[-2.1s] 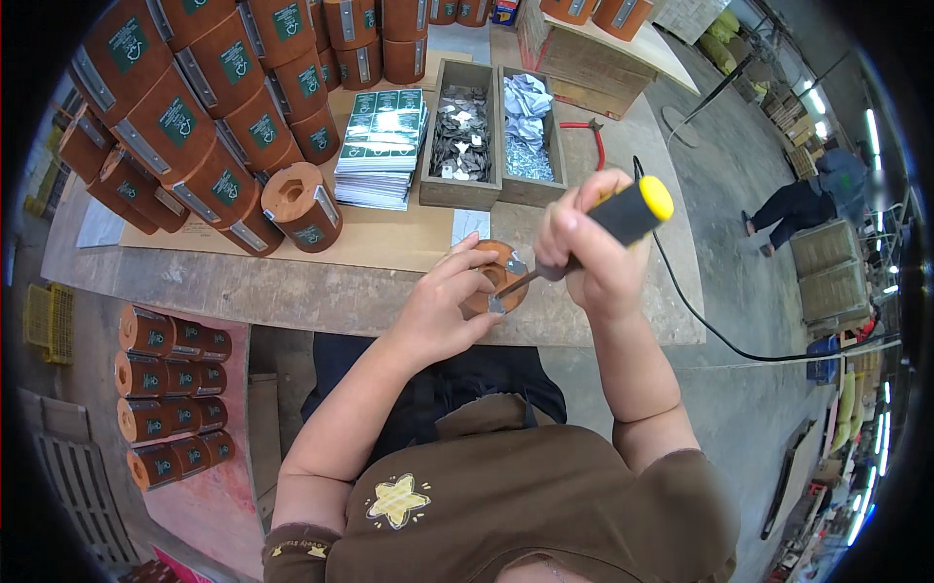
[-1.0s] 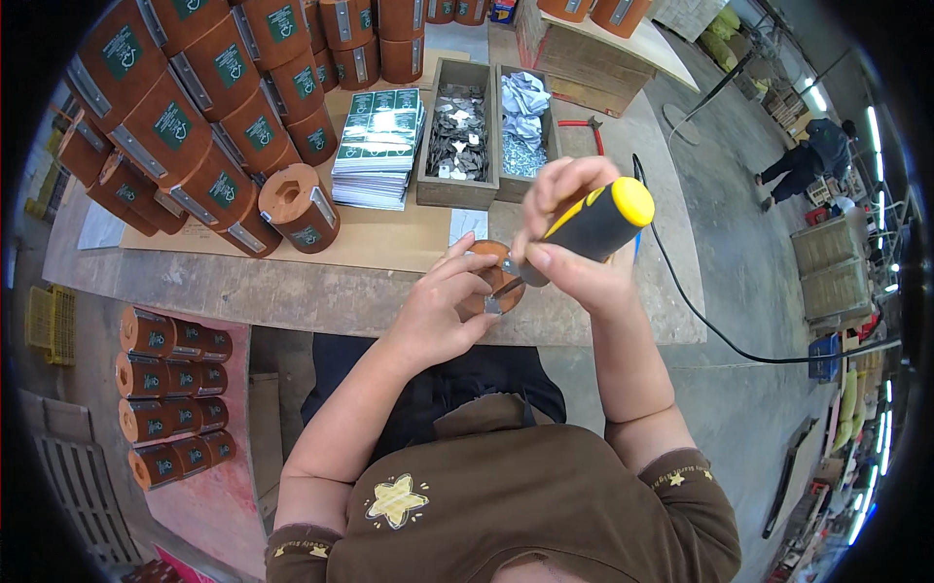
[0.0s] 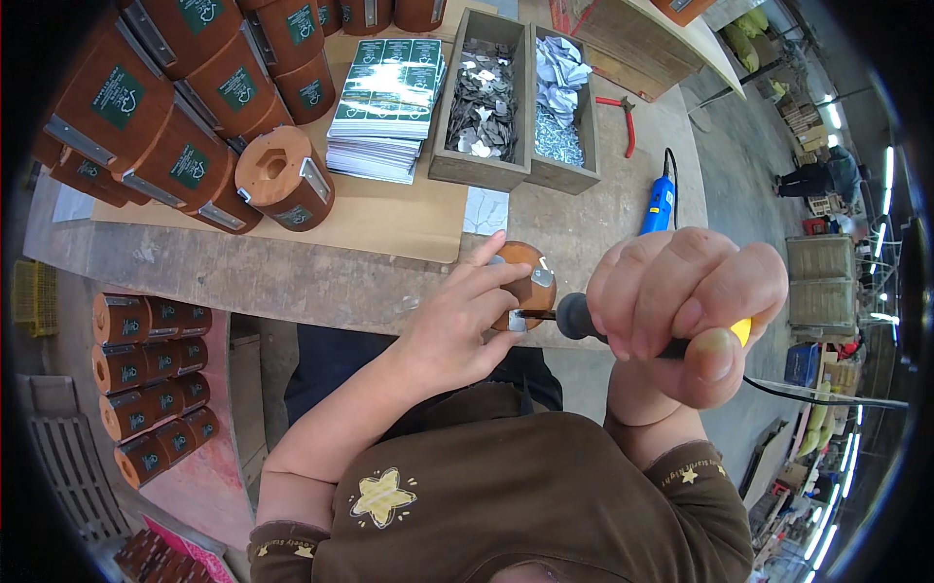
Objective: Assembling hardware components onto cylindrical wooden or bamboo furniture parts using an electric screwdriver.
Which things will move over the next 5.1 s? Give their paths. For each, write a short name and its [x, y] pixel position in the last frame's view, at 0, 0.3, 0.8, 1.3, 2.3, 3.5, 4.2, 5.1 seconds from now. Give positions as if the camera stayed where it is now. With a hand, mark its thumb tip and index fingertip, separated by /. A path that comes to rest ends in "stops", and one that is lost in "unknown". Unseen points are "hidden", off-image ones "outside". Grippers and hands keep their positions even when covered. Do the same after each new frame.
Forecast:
black and yellow hand screwdriver: [613, 318] [636, 325] [708, 243] [708, 269] [675, 341] [711, 292] [650, 207] [591, 187]
left hand: [511, 332]/[509, 311] [505, 331]/[509, 309] [498, 327]/[508, 306] [504, 328]/[507, 306] [515, 328]/[505, 293] [500, 322]/[506, 300] [496, 328]/[502, 285] [493, 325]/[493, 312]
right hand: [691, 359]/[700, 309] [734, 347]/[718, 312] [800, 249]/[787, 250] [790, 269]/[779, 272] [783, 321]/[768, 325] [790, 286]/[781, 288] [651, 177]/[664, 187] [570, 222]/[578, 196]

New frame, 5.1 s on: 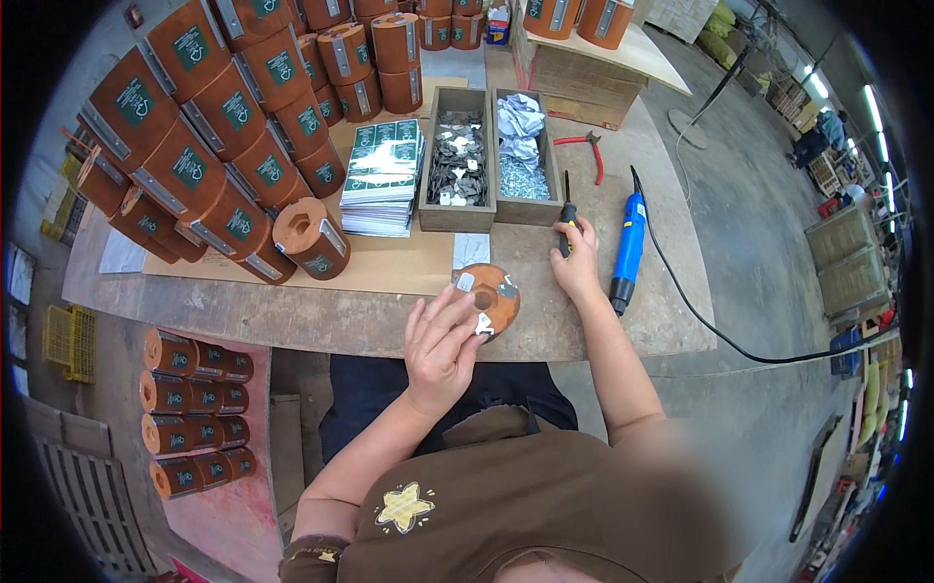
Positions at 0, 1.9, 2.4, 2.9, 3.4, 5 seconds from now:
black and yellow hand screwdriver: [568, 217] [591, 282] [587, 289] [590, 260] [658, 267] [651, 260]
left hand: [479, 336]/[475, 323] [508, 334]/[502, 312] [508, 335]/[503, 312] [509, 334]/[502, 312] [505, 331]/[501, 316] [501, 341]/[501, 338]
right hand: [556, 252]/[558, 228] [601, 241]/[632, 225] [571, 308]/[585, 275] [585, 281]/[583, 250] [715, 245]/[713, 232] [689, 227]/[692, 229]

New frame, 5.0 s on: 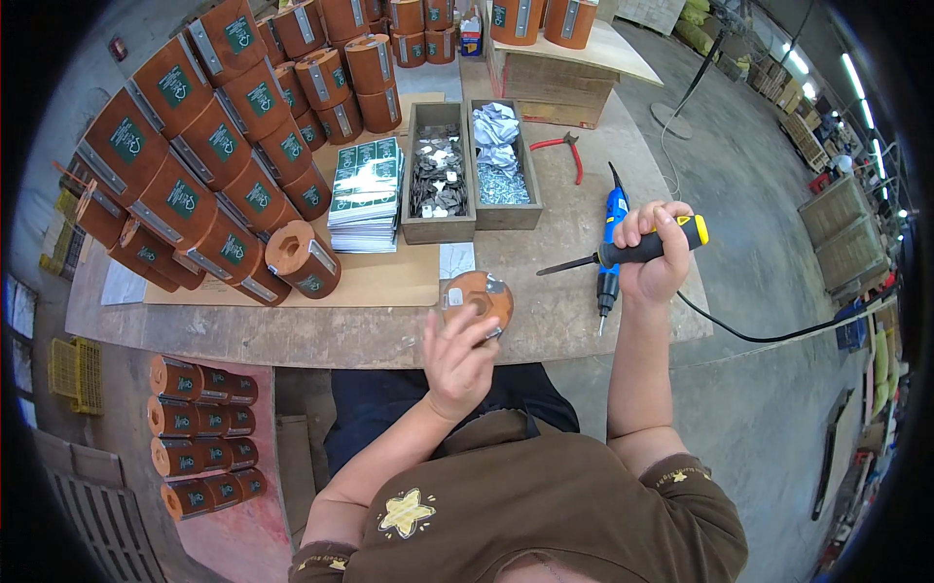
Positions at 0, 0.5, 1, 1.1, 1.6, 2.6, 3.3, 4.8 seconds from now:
black and yellow hand screwdriver: [628, 251] [627, 263] [619, 260] [620, 259] [619, 252] [551, 213] [547, 224] [547, 224]
brown wooden cylinder with metal rails: [477, 306] [479, 308] [481, 308] [482, 309] [483, 310] [463, 253] [310, 17] [269, 46]
brown wooden cylinder with metal rails: [229, 41] [229, 41] [229, 41] [229, 41] [229, 41] [229, 41] [229, 41] outside
left hand: [490, 344]/[489, 341] [493, 339]/[483, 315] [505, 337]/[488, 318] [507, 336]/[489, 318] [500, 337]/[490, 319] [462, 303]/[460, 265] [316, 25]/[295, 12] outside
right hand: [662, 214]/[665, 215] [663, 227]/[666, 228] [653, 225]/[657, 228] [653, 224]/[657, 228] [652, 213]/[655, 218] [544, 234]/[556, 206] [443, 297]/[438, 289] [443, 299]/[438, 293]

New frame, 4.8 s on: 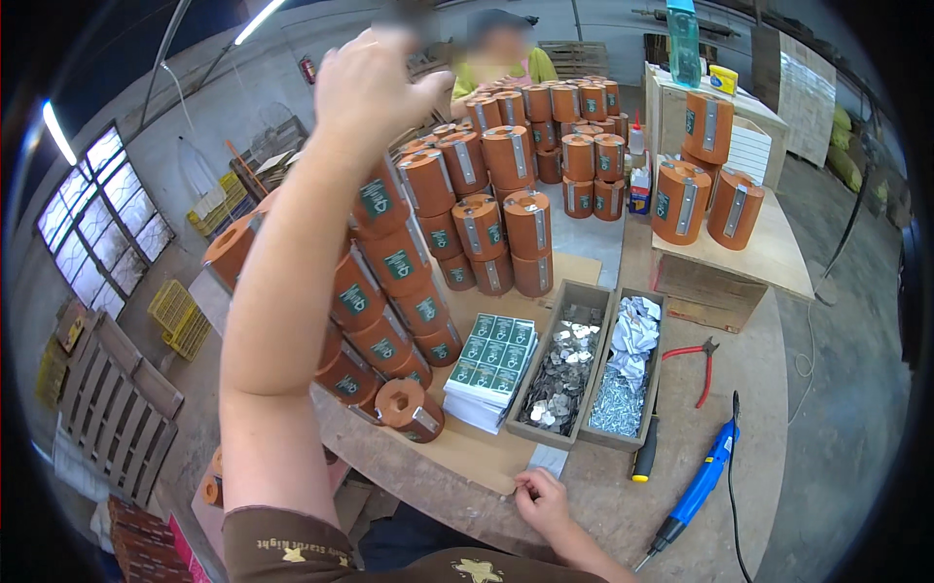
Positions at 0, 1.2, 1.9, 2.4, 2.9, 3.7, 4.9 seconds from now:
brown wooden cylinder with metal rails: [365, 109] [534, 511] [533, 524] [543, 519] [533, 522] stops
blue electric screwdriver: [702, 485] [705, 474] [713, 482] [736, 502] [752, 524] [787, 563] [779, 529]
left hand: [446, 84]/[408, 56] [518, 550]/[516, 522] [518, 562]/[526, 529] [528, 551]/[530, 528] [523, 552]/[528, 519] [613, 406]/[618, 407] [579, 472]/[585, 463]
right hand: [523, 485]/[519, 479] [673, 487]/[694, 474] [699, 485]/[721, 470] [725, 510]/[745, 454] [736, 539]/[769, 466] [751, 576]/[805, 510] [772, 562]/[839, 475]

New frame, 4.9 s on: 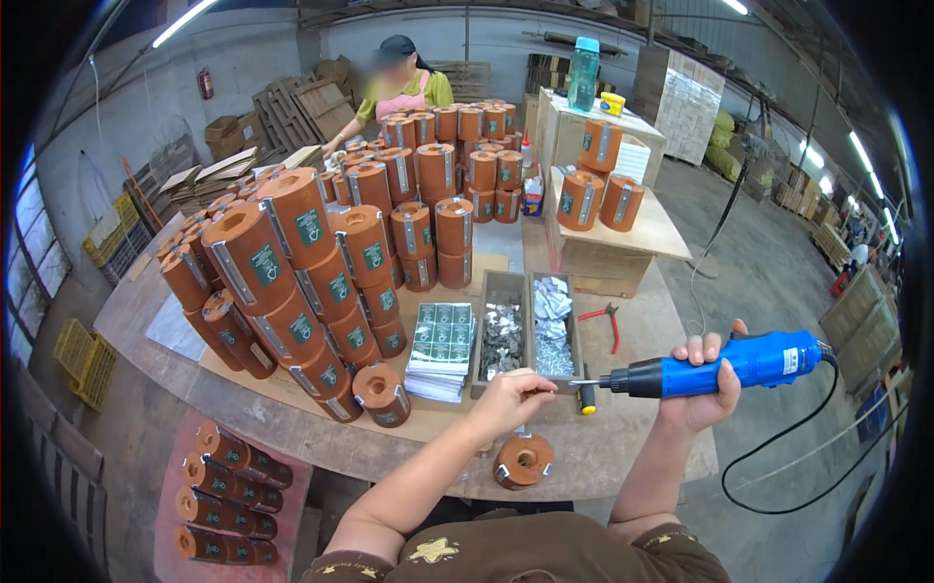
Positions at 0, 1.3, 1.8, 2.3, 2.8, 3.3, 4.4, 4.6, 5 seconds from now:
brown wooden cylinder with metal rails: [524, 461] [524, 461] [524, 461] [524, 461] [524, 461] [524, 461] [542, 459] stops
blue electric screwdriver: [718, 369] [694, 391] [695, 396] [710, 398] [719, 409] [705, 413] [690, 429] [681, 438] [667, 442]
small silver screw: [566, 383] [548, 429] [552, 430] [577, 406] [592, 417] [580, 424] [564, 444] [557, 451] [548, 458]
left hand: [549, 397]/[551, 389] [543, 431]/[547, 430] [547, 433]/[547, 428] [535, 341]/[538, 326] [508, 343]/[506, 337] [507, 408]/[510, 400] [534, 489]/[540, 465] stops
right hand: [726, 374]/[741, 322] [690, 410]/[709, 335] [691, 415]/[711, 348] [712, 407]/[734, 347] [729, 417]/[749, 359] [724, 418]/[739, 356] [703, 439]/[723, 369] [670, 453]/[697, 382] [643, 462]/[669, 392]

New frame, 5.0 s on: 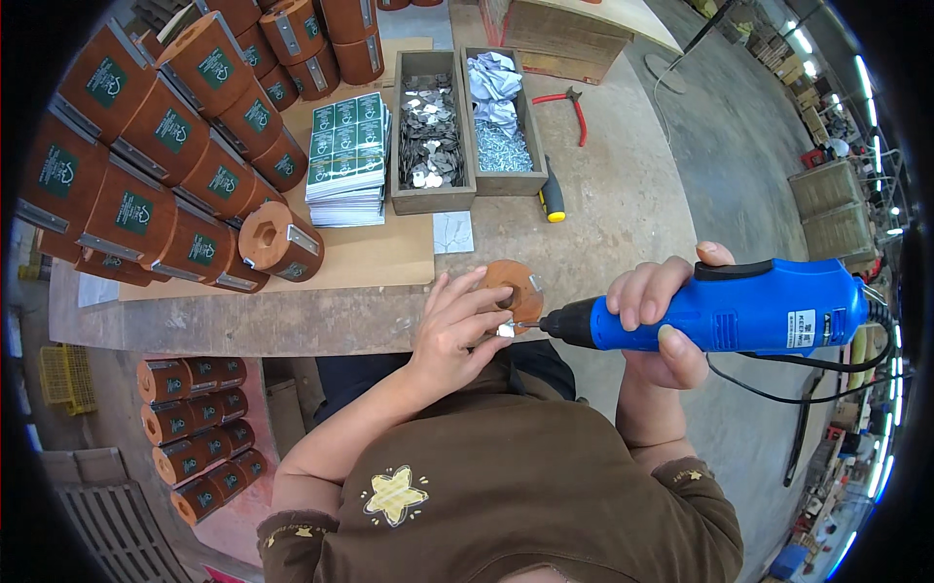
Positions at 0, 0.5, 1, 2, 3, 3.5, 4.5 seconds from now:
blue electric screwdriver: [711, 312] [705, 321] [704, 328] [701, 312] [690, 297] [683, 291] [678, 306]
small silver screw: [518, 324] [513, 325] [508, 326] [498, 325] hidden hidden hidden
right hand: [673, 339]/[710, 226] [627, 354]/[686, 240] [614, 357]/[677, 246] [575, 341]/[618, 239] [556, 334]/[589, 243] [556, 332]/[588, 239] [562, 338]/[595, 252]

